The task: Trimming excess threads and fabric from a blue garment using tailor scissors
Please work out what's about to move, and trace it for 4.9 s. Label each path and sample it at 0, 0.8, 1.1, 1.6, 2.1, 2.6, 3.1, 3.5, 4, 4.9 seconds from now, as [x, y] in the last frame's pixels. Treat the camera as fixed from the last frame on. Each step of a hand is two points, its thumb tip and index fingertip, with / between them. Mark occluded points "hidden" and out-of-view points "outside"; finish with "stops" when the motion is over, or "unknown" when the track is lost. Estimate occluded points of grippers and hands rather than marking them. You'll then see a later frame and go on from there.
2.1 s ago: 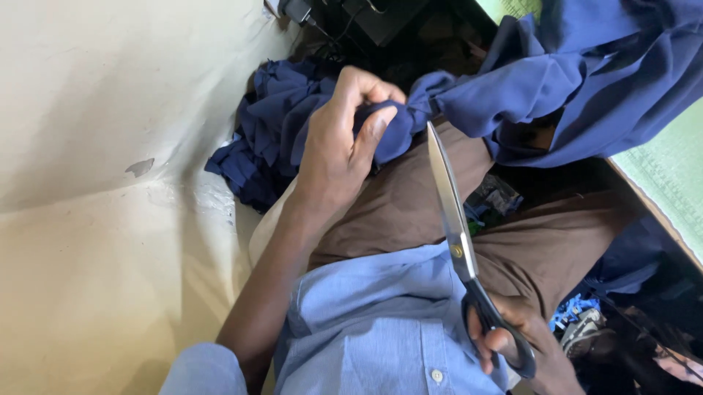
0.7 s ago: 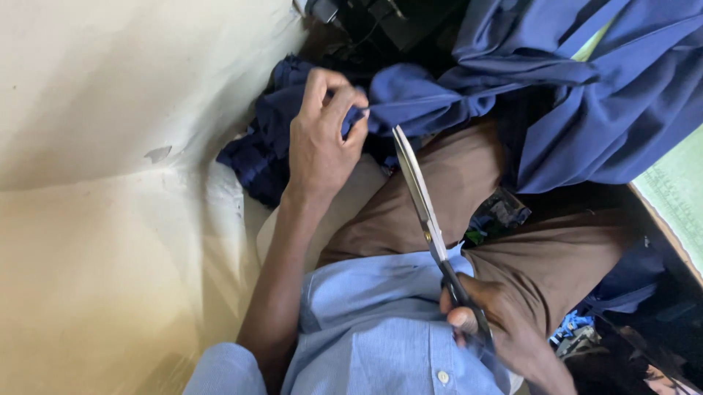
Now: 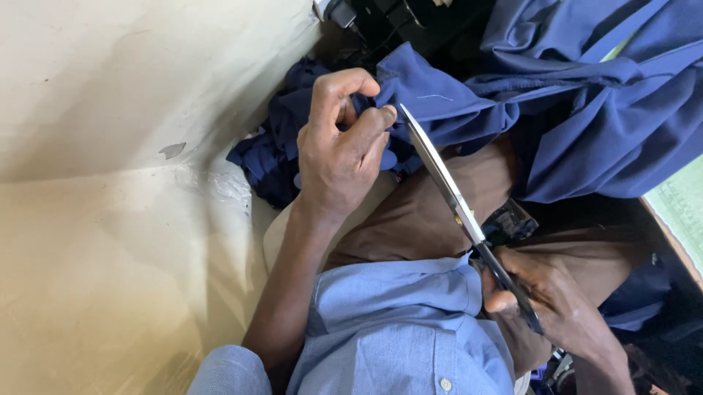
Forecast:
black-handled tailor scissors: [466, 218] [507, 251] [494, 253] [489, 252] [483, 256] [480, 261] [531, 266] [502, 260] [455, 241] [493, 249]
navy blue garment: [555, 93] [583, 109] [594, 112] [608, 115] [594, 108] [589, 108] [589, 115] [573, 148] [560, 138] [570, 139]
left hand: [372, 105]/[385, 120] [444, 154]/[439, 150] [476, 150]/[465, 134] [468, 119]/[460, 158] [472, 131]/[465, 157] [458, 129]/[450, 138] [496, 145]/[490, 140] [411, 157]/[398, 144] [391, 117]/[399, 133] [419, 126]/[403, 123]
right hand: [490, 304]/[496, 301] [520, 326]/[500, 333] [520, 331]/[474, 332] [527, 336]/[472, 336] [495, 344]/[478, 338] [492, 333]/[489, 354] [538, 345]/[508, 354] [520, 347]/[494, 353] [486, 327]/[466, 316] [512, 333]/[515, 337]

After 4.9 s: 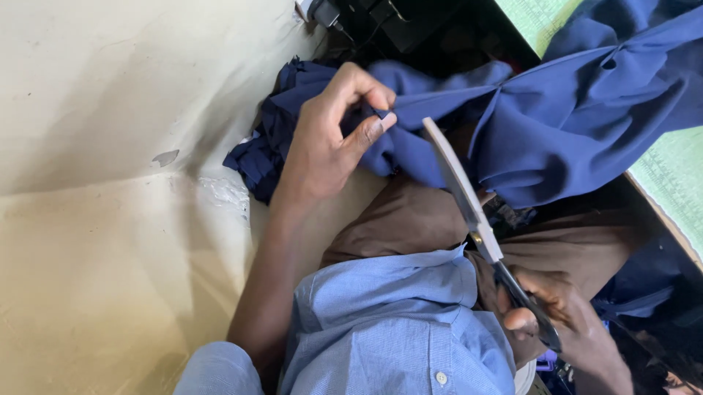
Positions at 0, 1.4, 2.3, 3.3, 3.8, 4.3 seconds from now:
black-handled tailor scissors: [483, 236] [496, 236] [556, 261] [428, 220] [449, 201] [464, 205]
navy blue garment: [544, 115] [603, 112] [624, 97] [557, 2] outside [526, 2]
left hand: [391, 112]/[378, 111] [499, 104]/[480, 139] [549, 69]/[548, 60] [333, 108]/[340, 111] [341, 96]/[342, 120] [336, 93]/[339, 119]
right hand: [504, 319]/[509, 324] [515, 319]/[489, 326] [569, 352]/[526, 355] [455, 309]/[443, 296] [476, 296]/[485, 282] [493, 290]/[511, 278]

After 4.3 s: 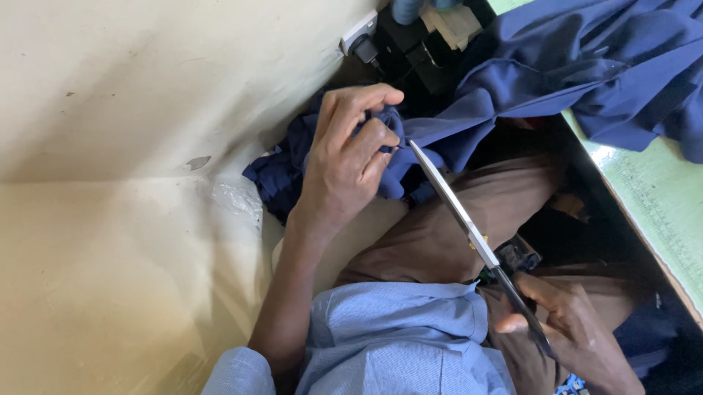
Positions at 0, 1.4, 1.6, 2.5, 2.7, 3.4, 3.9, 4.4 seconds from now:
black-handled tailor scissors: [478, 241] [480, 284] [478, 282] [521, 289] [475, 283] [462, 242] [490, 262] [500, 276]
navy blue garment: [560, 77] [602, 112] [595, 114] [597, 115] [577, 119] [542, 110] [555, 121] [590, 128]
left hand: [382, 127]/[383, 150] [466, 163]/[455, 183] [466, 163]/[454, 185] [467, 160]/[470, 156] [411, 147]/[410, 143] [384, 122]/[387, 157] [409, 147]/[395, 144] [469, 164]/[478, 156]
right hand: [501, 326]/[516, 317] [516, 367]/[470, 369] [504, 369]/[479, 372] [535, 371]/[509, 378] [487, 363]/[486, 375] [478, 330]/[489, 322] [508, 348]/[511, 350] [509, 351]/[491, 358]

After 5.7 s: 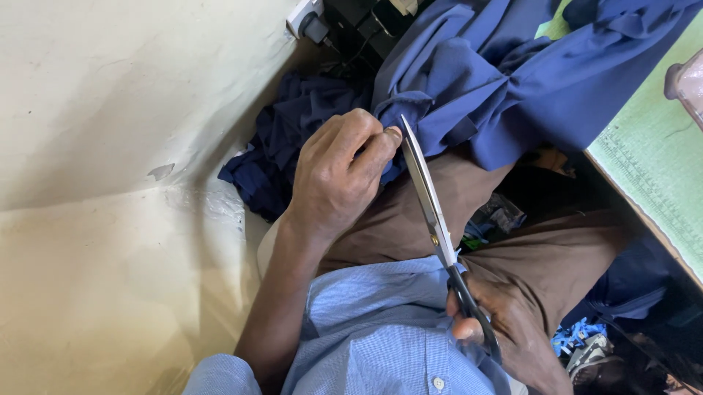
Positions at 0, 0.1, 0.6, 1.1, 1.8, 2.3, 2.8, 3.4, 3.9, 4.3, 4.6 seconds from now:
black-handled tailor scissors: [442, 239] [443, 239] [470, 256] [428, 237] [423, 219] [434, 213] [457, 227] [445, 235] [440, 234] [440, 240] [436, 243]
navy blue garment: [511, 82] [509, 82] [511, 87] [507, 94] [480, 70] [474, 74] [497, 78] [516, 82] [511, 79] [508, 81] [508, 86]
left hand: [392, 123]/[385, 146] [391, 123]/[384, 146] [402, 124]/[396, 106] [350, 124]/[358, 122] [322, 112]/[330, 138] [316, 112]/[320, 136] [371, 147]/[377, 135] [394, 124]/[399, 115] [405, 122]/[404, 139] [407, 128]/[404, 141] [402, 130]/[399, 138]
right hand: [460, 327]/[453, 322] [460, 324]/[462, 323] [493, 334]/[479, 351] [457, 313]/[444, 316] [463, 310]/[448, 294] [457, 298]/[496, 288] [474, 300]/[477, 315] [477, 308]/[444, 316] [467, 316]/[442, 316] [464, 322]/[448, 327] [454, 319]/[453, 341]

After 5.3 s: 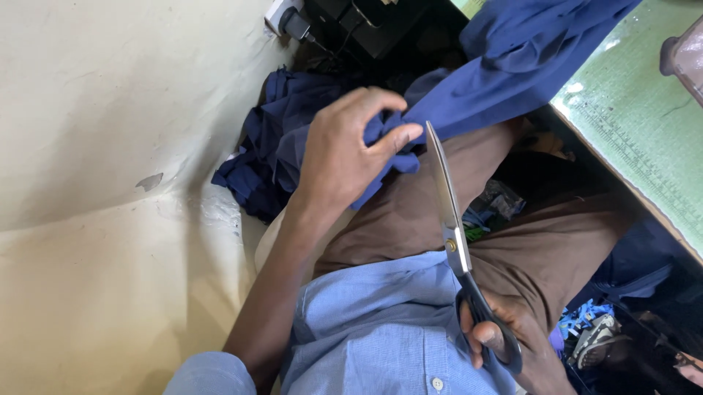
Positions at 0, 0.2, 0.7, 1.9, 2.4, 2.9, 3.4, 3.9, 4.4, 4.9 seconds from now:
black-handled tailor scissors: [455, 246] [443, 234] [422, 214] [470, 229] [446, 231] [444, 236] [476, 239] [437, 245] [431, 215] [450, 204]
navy blue garment: [494, 71] [493, 68] [465, 34] [467, 73] [489, 62] [481, 61] [481, 68] [480, 67] [467, 56] [453, 53]
left hand: [422, 130]/[405, 108] [382, 124]/[383, 120] [322, 109]/[331, 122] [388, 135]/[386, 123] [404, 112]/[397, 113] [383, 107]/[377, 141] [380, 114]/[375, 116] [360, 120]/[368, 115] [332, 116]/[346, 127] [315, 107]/[328, 134]
right hand: [478, 321]/[470, 343] [474, 311]/[450, 316] [456, 308]/[461, 297] [498, 309]/[484, 319] [485, 312]/[449, 315] [466, 325]/[465, 322] [503, 326]/[492, 335] [456, 318]/[461, 329] [458, 308]/[453, 290] [478, 279]/[509, 273]

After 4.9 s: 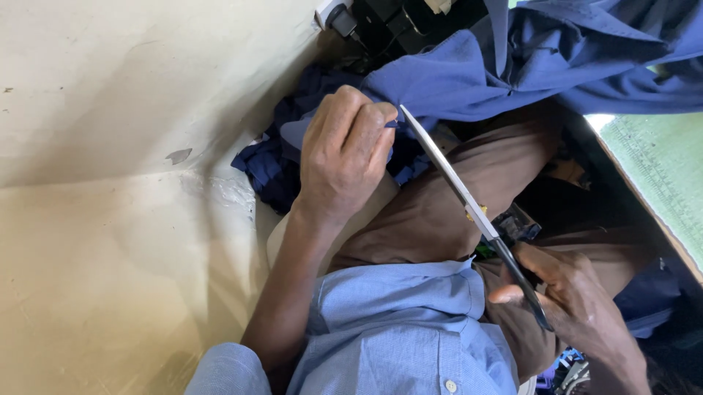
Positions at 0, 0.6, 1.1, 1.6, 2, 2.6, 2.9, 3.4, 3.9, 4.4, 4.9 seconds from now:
black-handled tailor scissors: [478, 215] [514, 255] [489, 258] [487, 259] [497, 260] [521, 259] [484, 250] [482, 244] [531, 265] [514, 259] [486, 262]
navy blue garment: [527, 66] [590, 86] [584, 97] [586, 95] [566, 113] [580, 108] [592, 102] [575, 84] [619, 99] [650, 110] [629, 111]
left hand: [377, 102]/[384, 130] [454, 129]/[445, 133] [455, 140]/[472, 135] [477, 136]/[454, 166] [470, 138]/[461, 149] [495, 151]/[492, 135] [431, 114]/[432, 144] [419, 114]/[416, 139] [478, 165]/[470, 149] [514, 120]/[523, 121] [490, 139]/[482, 154]
right hand: [500, 292]/[528, 291] [524, 335]/[496, 335] [517, 341]/[477, 339] [500, 347]/[492, 348] [500, 341]/[517, 356] [538, 339]/[515, 358] [516, 346]/[485, 326] [504, 325]/[510, 337] [552, 347]/[523, 358] [550, 348]/[485, 336] [517, 353]/[469, 344]

